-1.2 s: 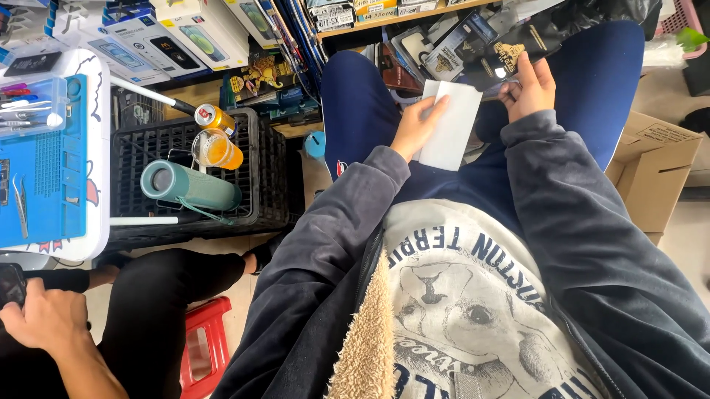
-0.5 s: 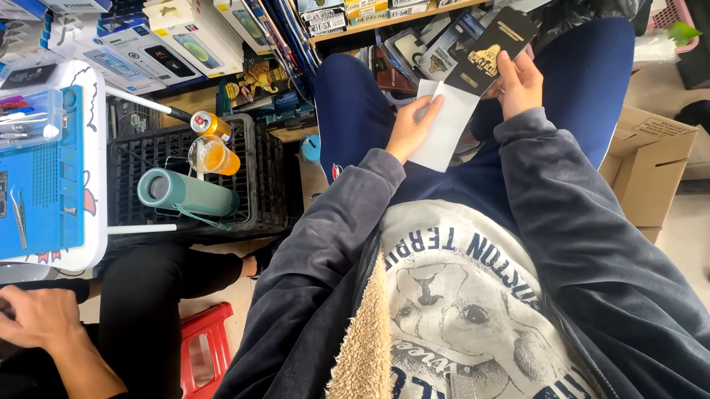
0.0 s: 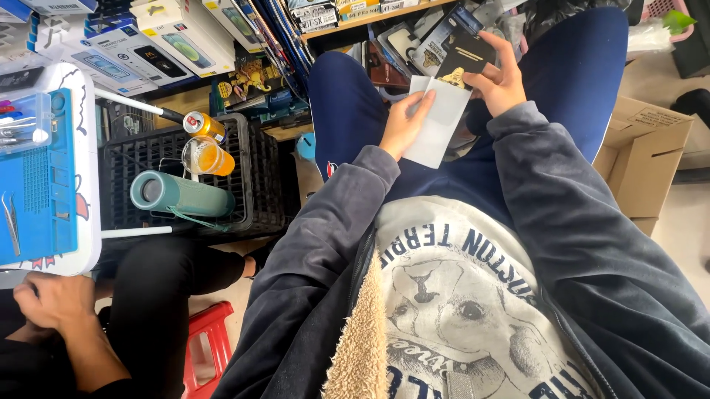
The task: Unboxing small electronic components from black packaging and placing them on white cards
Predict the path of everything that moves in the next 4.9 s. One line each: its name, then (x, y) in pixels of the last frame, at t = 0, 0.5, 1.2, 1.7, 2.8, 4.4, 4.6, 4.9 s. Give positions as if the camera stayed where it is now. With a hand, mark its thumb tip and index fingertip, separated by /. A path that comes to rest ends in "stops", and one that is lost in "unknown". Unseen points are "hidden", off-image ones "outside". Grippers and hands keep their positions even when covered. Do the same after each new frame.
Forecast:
white paper sleeve: (437, 122) (456, 89) (649, 155) (564, 196) (631, 206) hidden hidden hidden
white paper sleeve: hidden (423, 133) (434, 124) (433, 118) (441, 98) (452, 82) (454, 83) (465, 92)
left hand: (432, 94)/(439, 97) (431, 94)/(436, 98) (460, 131)/(445, 89) (453, 123)/(435, 81) (459, 118)/(436, 73) (460, 114)/(437, 67) (445, 93)/(434, 97) (463, 97)/(466, 102)
right hand: (464, 75)/(476, 39) (468, 69)/(472, 52) (691, 138)/(706, 142) (580, 208)/(597, 204) (475, 76)/(464, 74) (490, 51)/(480, 71) unknown

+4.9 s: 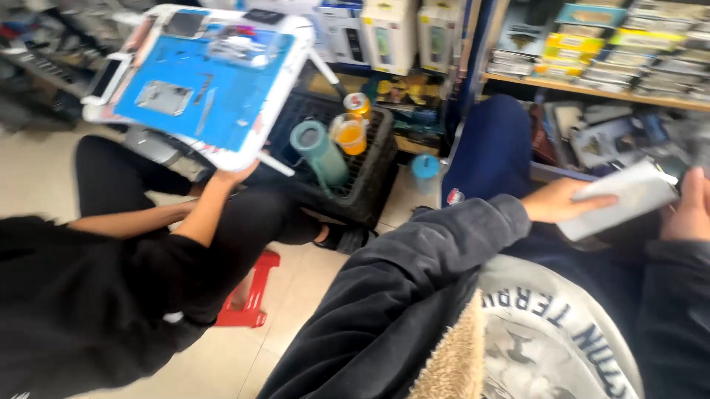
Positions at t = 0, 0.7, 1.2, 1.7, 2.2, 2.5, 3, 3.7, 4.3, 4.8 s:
white paper sleeve: (616, 199) (608, 191) (598, 208) (596, 204) (587, 200) (583, 197) (595, 207) (594, 201) (602, 206) (603, 204)
black screen protector with gold logo: (682, 162) outside (653, 173) (653, 173) (645, 165) (640, 160) (656, 179) (692, 175) outside outside
left hand: (612, 203)/(610, 208) (610, 185)/(605, 191) (616, 177)/(621, 186) (610, 174)/(615, 182) (599, 165)/(600, 182) (592, 163)/(597, 176) (610, 177)/(607, 193) (610, 183)/(601, 195) (617, 190)/(613, 195) (617, 185)/(616, 191)
right hand: (694, 173)/(682, 175) outside (662, 175)/(675, 149) (660, 178)/(670, 152) (630, 190)/(632, 161) (655, 179)/(634, 166) (642, 186)/(627, 164) outside/(707, 169) outside outside

